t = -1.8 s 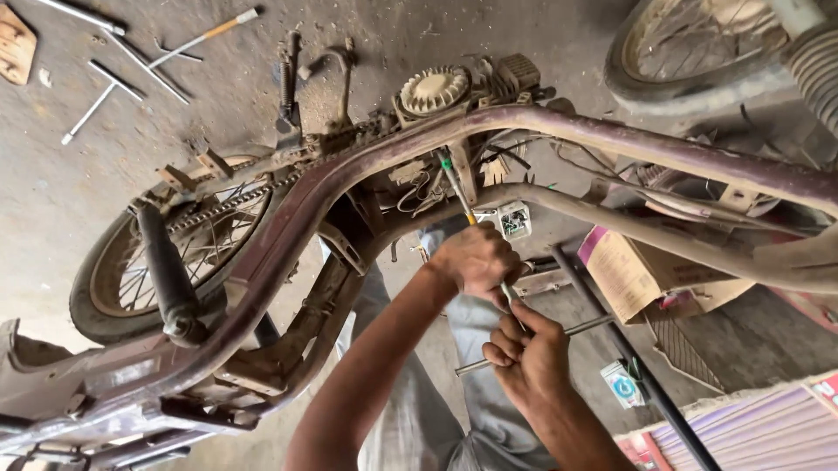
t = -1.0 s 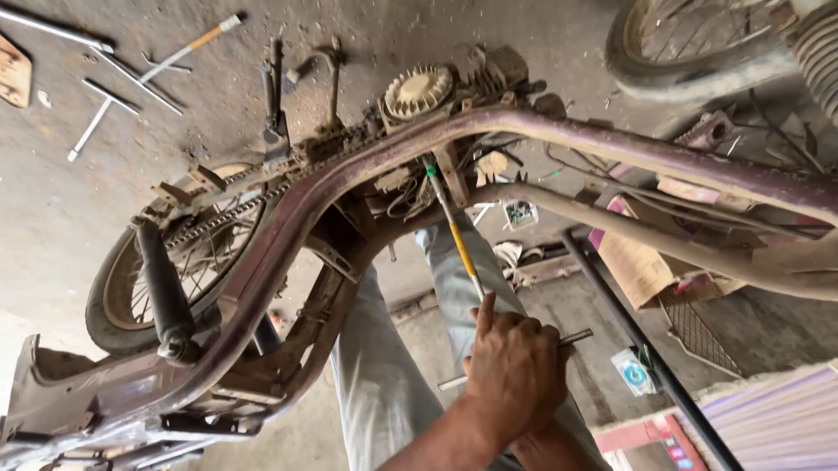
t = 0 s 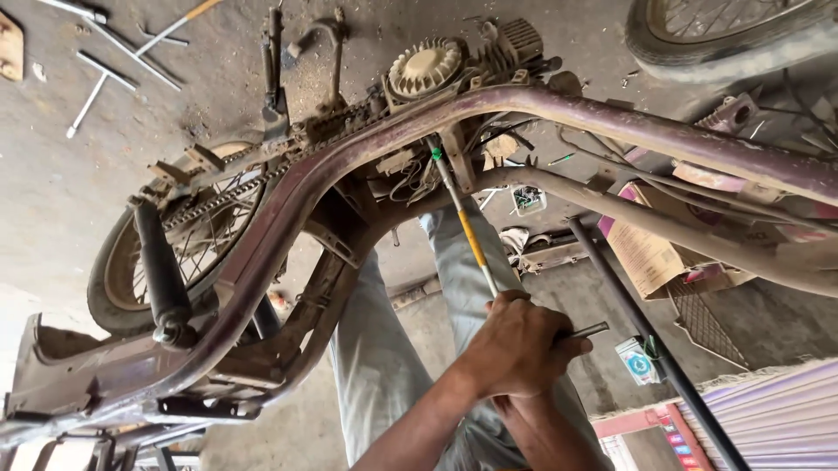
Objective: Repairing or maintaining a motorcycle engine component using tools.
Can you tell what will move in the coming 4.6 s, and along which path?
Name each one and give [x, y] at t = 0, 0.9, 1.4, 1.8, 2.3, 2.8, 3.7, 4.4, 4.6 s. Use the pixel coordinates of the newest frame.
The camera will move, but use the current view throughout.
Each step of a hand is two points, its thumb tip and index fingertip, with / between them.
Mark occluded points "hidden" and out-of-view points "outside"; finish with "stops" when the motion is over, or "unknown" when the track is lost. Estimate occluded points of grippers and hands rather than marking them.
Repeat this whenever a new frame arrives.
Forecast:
T-handle socket wrench with yellow and green bands: [470, 235] [473, 230] [467, 229] [468, 237] [467, 239] [462, 245] [444, 294] [438, 293] [435, 296]
left hand: [587, 344]/[563, 354] [452, 162]/[425, 131] [440, 155]/[423, 140] [436, 156]/[420, 142] [437, 159]/[425, 145] [432, 158]/[421, 142] [401, 221]/[386, 202] [391, 218]/[376, 198] [383, 225]/[374, 202]
right hand: [485, 353]/[486, 359] [508, 305]/[487, 299] [498, 301]/[475, 291] [503, 304]/[480, 296] [491, 307]/[474, 299] [484, 311]/[471, 305] [484, 358]/[468, 343] [470, 340]/[457, 330] [472, 340]/[460, 328]

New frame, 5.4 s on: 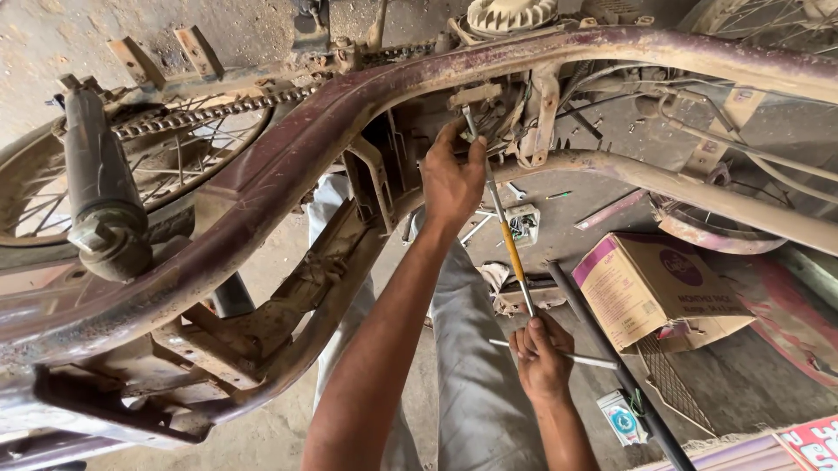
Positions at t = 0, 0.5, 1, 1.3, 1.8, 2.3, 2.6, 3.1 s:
T-handle socket wrench with yellow and green bands: [512, 251] [517, 254] [497, 240] [496, 244] [495, 243] [526, 286] [526, 291] [500, 193]
left hand: [479, 141]/[462, 119] [478, 138]/[457, 116] [469, 127]/[455, 106] [467, 127]/[454, 109] [463, 115]/[451, 97] [469, 111]/[463, 94] [474, 114]/[473, 98] [484, 116]/[473, 92]
right hand: [537, 322]/[520, 309] [548, 331]/[535, 316] [521, 318]/[507, 302] [521, 325]/[512, 308] [523, 333]/[516, 316] [556, 385]/[549, 379] [555, 375]/[548, 373] unknown

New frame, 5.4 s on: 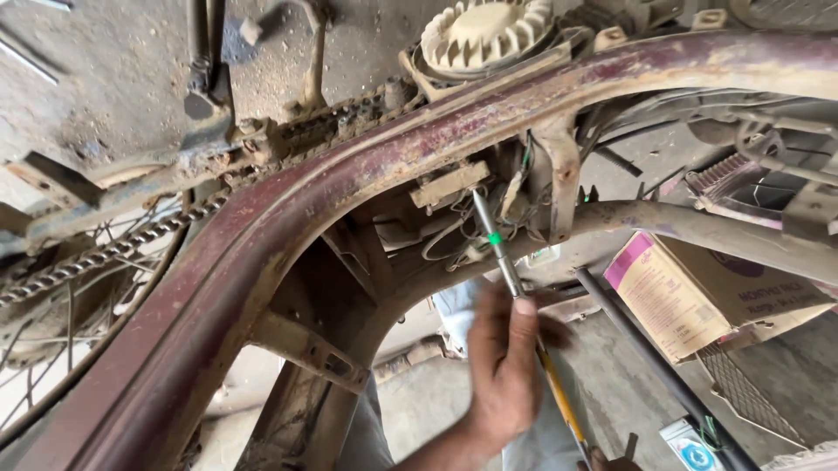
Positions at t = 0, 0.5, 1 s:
T-handle socket wrench with yellow and green bands: [559, 396] [587, 396] [570, 384]
left hand: [520, 300]/[525, 277] [515, 277]/[544, 324] [503, 265]/[536, 311]

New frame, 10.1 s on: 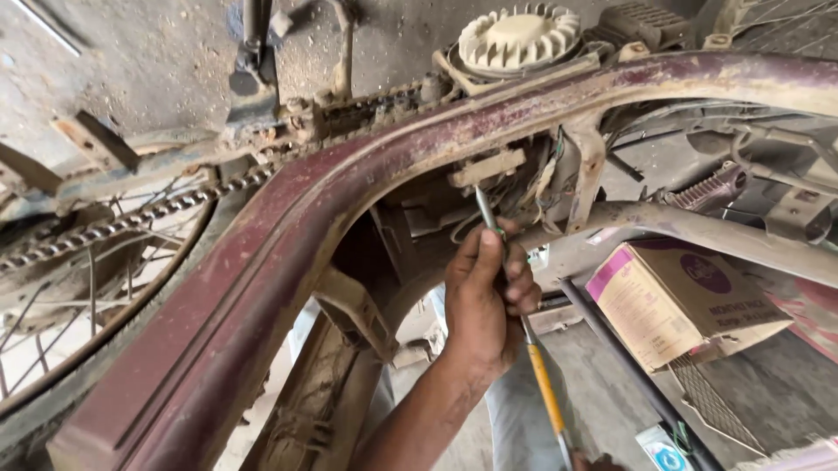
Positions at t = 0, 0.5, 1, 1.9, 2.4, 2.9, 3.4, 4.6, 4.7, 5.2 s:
T-handle socket wrench with yellow and green bands: [545, 387] [551, 389] [546, 389] [528, 344] [538, 349] [512, 347] [519, 344] [623, 167] stops
long steel engine bolt: hidden hidden hidden [442, 230] [440, 235] [438, 236] [441, 233] [463, 203] [470, 204] [482, 202]
left hand: [487, 232]/[512, 229] [487, 238]/[512, 238] [474, 247]/[505, 244] [460, 254]/[470, 238] [460, 254]/[466, 241] [456, 259]/[462, 242] [459, 247]/[457, 238] [480, 216]/[468, 207] [487, 216]/[474, 210] outside/[482, 441]

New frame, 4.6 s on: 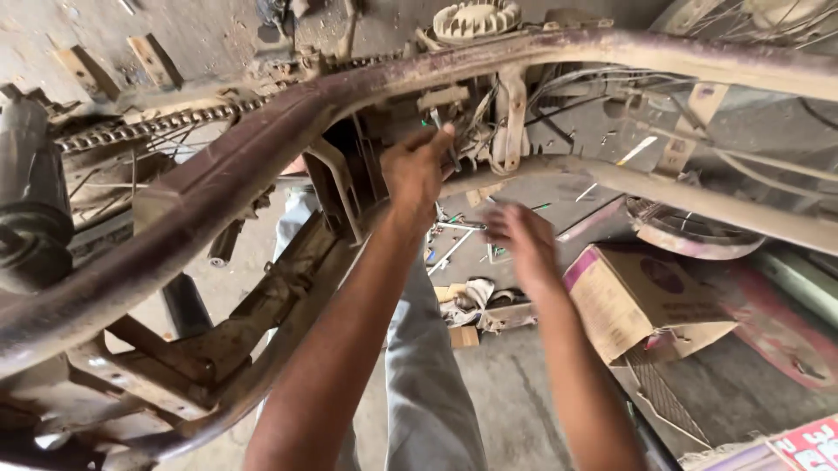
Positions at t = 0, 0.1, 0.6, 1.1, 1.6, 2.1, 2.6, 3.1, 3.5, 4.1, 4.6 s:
long steel engine bolt: [439, 123] [443, 121] [452, 124] [448, 113] [446, 109] [449, 101] [453, 93] stops
left hand: [449, 130]/[443, 131] [453, 127]/[447, 131] [437, 228]/[422, 191] [409, 273]/[398, 274] [414, 260]/[406, 253] [420, 248]/[406, 232] [429, 255]/[410, 237] [406, 245]/[396, 228] [420, 244]/[401, 228] [440, 246]/[424, 226] [435, 248]/[423, 227]
right hand: [517, 210]/[497, 208] [492, 171]/[466, 176] [462, 131]/[438, 135] [459, 121]/[440, 131] [458, 112]/[437, 125] [459, 106]/[437, 116] [457, 94]/[440, 105] [463, 93]/[442, 110] [456, 92]/[436, 106] [459, 90]/[436, 102] [456, 85]/[450, 96]

